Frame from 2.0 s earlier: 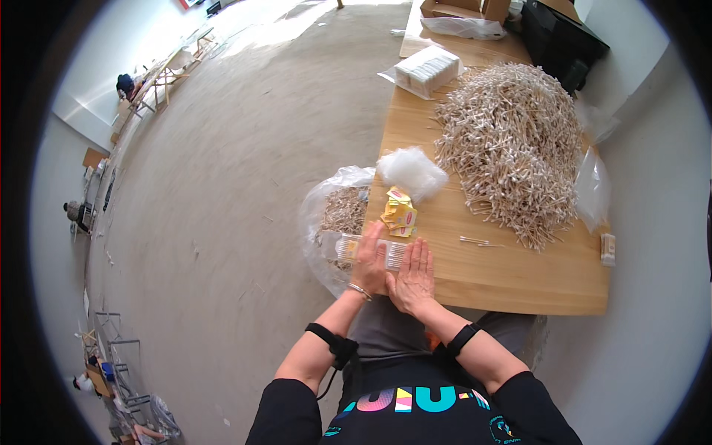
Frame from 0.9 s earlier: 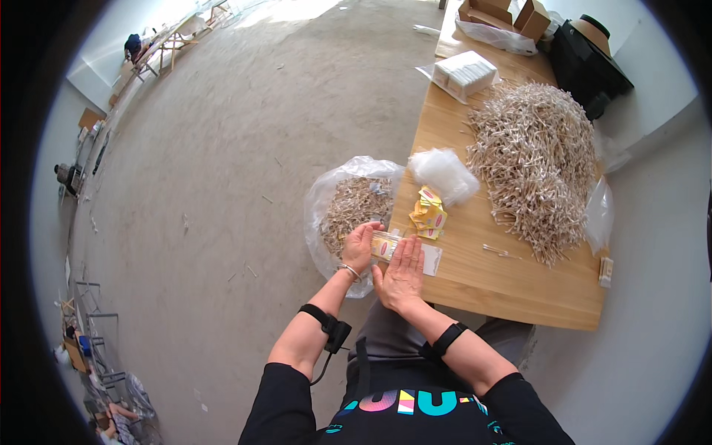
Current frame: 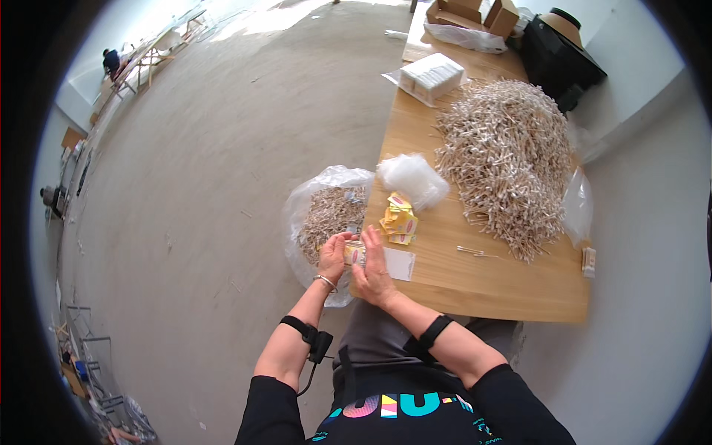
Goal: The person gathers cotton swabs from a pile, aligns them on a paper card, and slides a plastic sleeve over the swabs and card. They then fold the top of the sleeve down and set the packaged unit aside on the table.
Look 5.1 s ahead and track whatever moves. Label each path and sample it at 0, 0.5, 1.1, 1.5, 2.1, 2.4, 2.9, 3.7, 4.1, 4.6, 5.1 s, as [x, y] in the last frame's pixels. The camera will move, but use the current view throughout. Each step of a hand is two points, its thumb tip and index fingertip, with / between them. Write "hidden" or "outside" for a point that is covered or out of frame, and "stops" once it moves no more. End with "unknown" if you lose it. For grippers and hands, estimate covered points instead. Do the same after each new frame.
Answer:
bunch of cotton swabs: [472, 250] [453, 261] [461, 272] [461, 272] [455, 271] [455, 271] [455, 263] [460, 264] [457, 267] [453, 264] [456, 252]
left hand: [342, 235]/[351, 233] [405, 252]/[409, 233] [451, 274]/[453, 271] [453, 275]/[455, 271] [443, 245]/[445, 237] [446, 252]/[447, 246] [447, 270]/[449, 263] [448, 267]/[453, 259] [449, 271]/[454, 256] [447, 272]/[454, 248] [464, 276]/[457, 234]
right hand: [364, 262]/[371, 232] [460, 264]/[460, 258] [484, 254]/[492, 245] [490, 255]/[494, 245] [468, 249]/[465, 239] [486, 258]/[486, 251] [491, 259]/[493, 256] [494, 281]/[489, 274] [472, 254]/[471, 250] [463, 256]/[468, 239] [478, 265]/[482, 250]

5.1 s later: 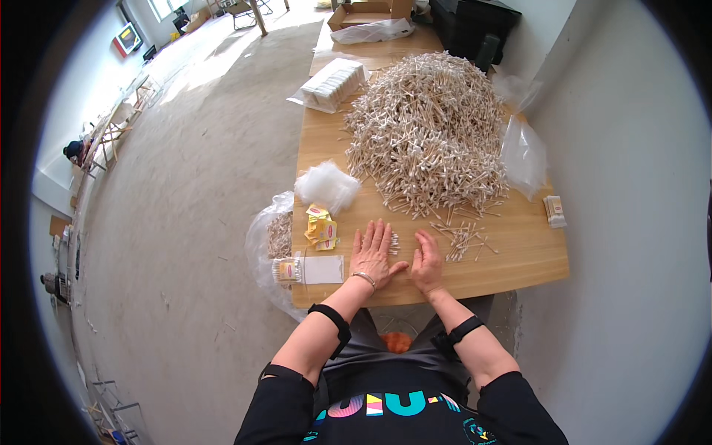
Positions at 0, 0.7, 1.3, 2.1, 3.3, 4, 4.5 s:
bunch of cotton swabs: [390, 244] [393, 261] [376, 254] stops
single cotton swab: hidden hidden hidden hidden hidden [372, 263] [340, 248]
left hand: [407, 265]/[388, 226] [400, 279]/[379, 242] [365, 267]/[357, 241] [357, 242]/[354, 227] [354, 243]/[355, 230] [369, 266]/[367, 255] [323, 247]/[323, 249]
right hand: [417, 251]/[418, 234] [404, 242]/[402, 237] [373, 278]/[384, 240] [379, 269]/[388, 237] [378, 265]/[377, 259] [382, 263]/[383, 258] [385, 263]/[382, 249]

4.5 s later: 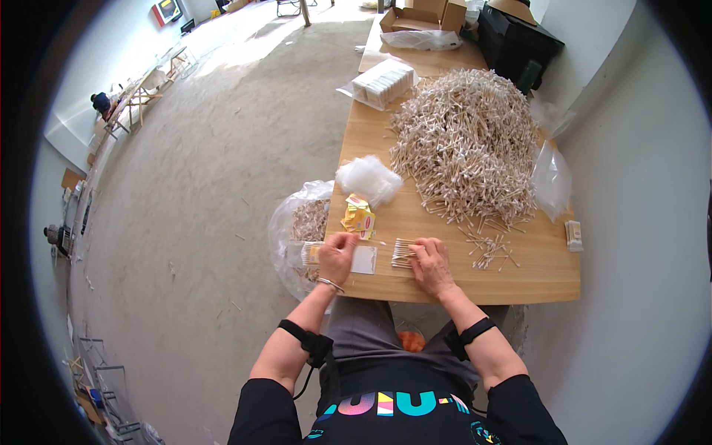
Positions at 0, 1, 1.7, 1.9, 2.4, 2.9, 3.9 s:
left hand: [355, 237]/[354, 239] [385, 230]/[386, 217] [384, 238]/[390, 228] stops
right hand: [412, 262]/[412, 248] [396, 272]/[406, 240] [412, 260]/[412, 255] [418, 249]/[417, 244] [412, 253]/[409, 243] [406, 262]/[414, 237] [399, 268]/[410, 242]

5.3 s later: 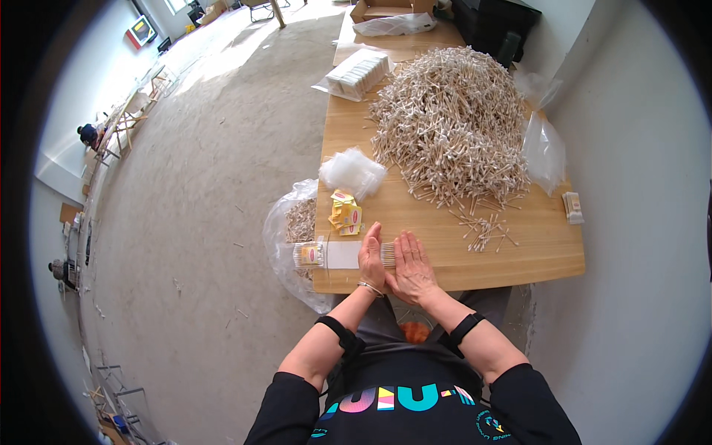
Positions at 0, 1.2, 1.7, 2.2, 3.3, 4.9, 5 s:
bunch of cotton swabs: [389, 255] [389, 253] [388, 251] [389, 251] [386, 256] [335, 253] [334, 254]
left hand: [369, 237]/[377, 224] [403, 290]/[392, 260] [404, 285]/[390, 256] [405, 281]/[390, 251] [385, 258]/[379, 239] [307, 241]/[317, 235] [306, 241]/[317, 235]

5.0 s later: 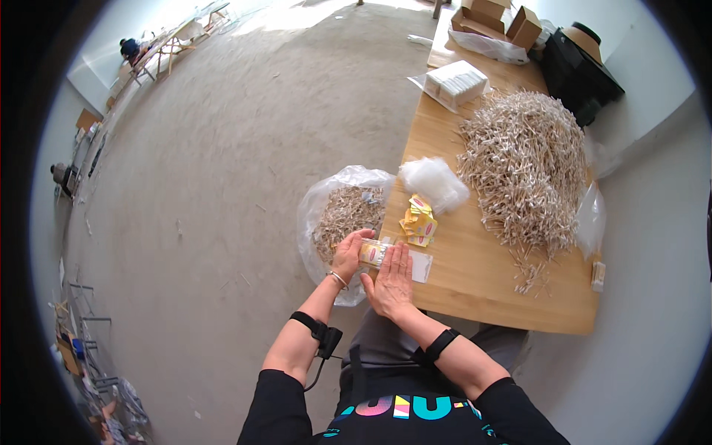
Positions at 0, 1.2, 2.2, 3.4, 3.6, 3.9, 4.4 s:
bunch of cotton swabs: [531, 275] [528, 269] [486, 267] [470, 265] [474, 272] stops
left hand: [359, 234]/[369, 231] [357, 228]/[351, 215] [462, 265]/[470, 247] [456, 279]/[461, 271] [456, 278]/[463, 259] [454, 278]/[462, 261] [456, 277]/[460, 265]
right hand: [366, 276]/[395, 246] [510, 272]/[533, 266] [475, 279]/[485, 268] [473, 267]/[473, 261] [487, 264]/[487, 256] [487, 275]/[490, 268] [480, 270]/[479, 266]

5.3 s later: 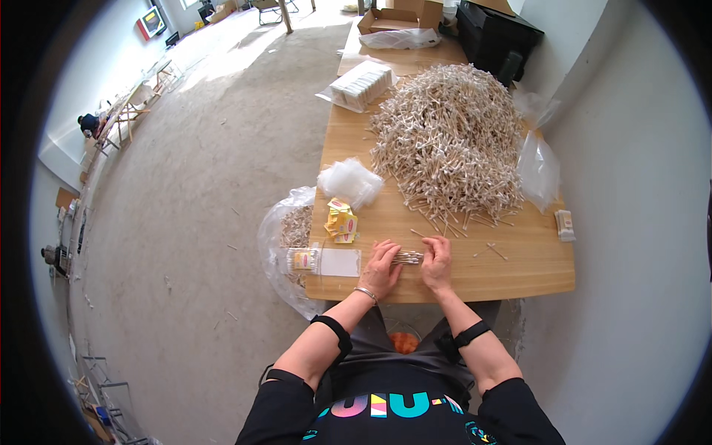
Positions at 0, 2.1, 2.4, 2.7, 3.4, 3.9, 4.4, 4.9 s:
bunch of cotton swabs: [408, 258] [401, 259] [399, 260] [391, 260] [387, 262] [385, 260] [390, 260] [395, 260]
left hand: [399, 266]/[399, 245] [375, 250]/[371, 231] [377, 247]/[375, 232] [376, 247]/[377, 233] unknown
right hand: [426, 250]/[423, 241] [406, 265]/[419, 237] [412, 257]/[421, 235] [395, 265]/[405, 237] [382, 287]/[396, 249] [381, 284]/[387, 249] [404, 259]/[404, 239] [411, 251]/[407, 238]

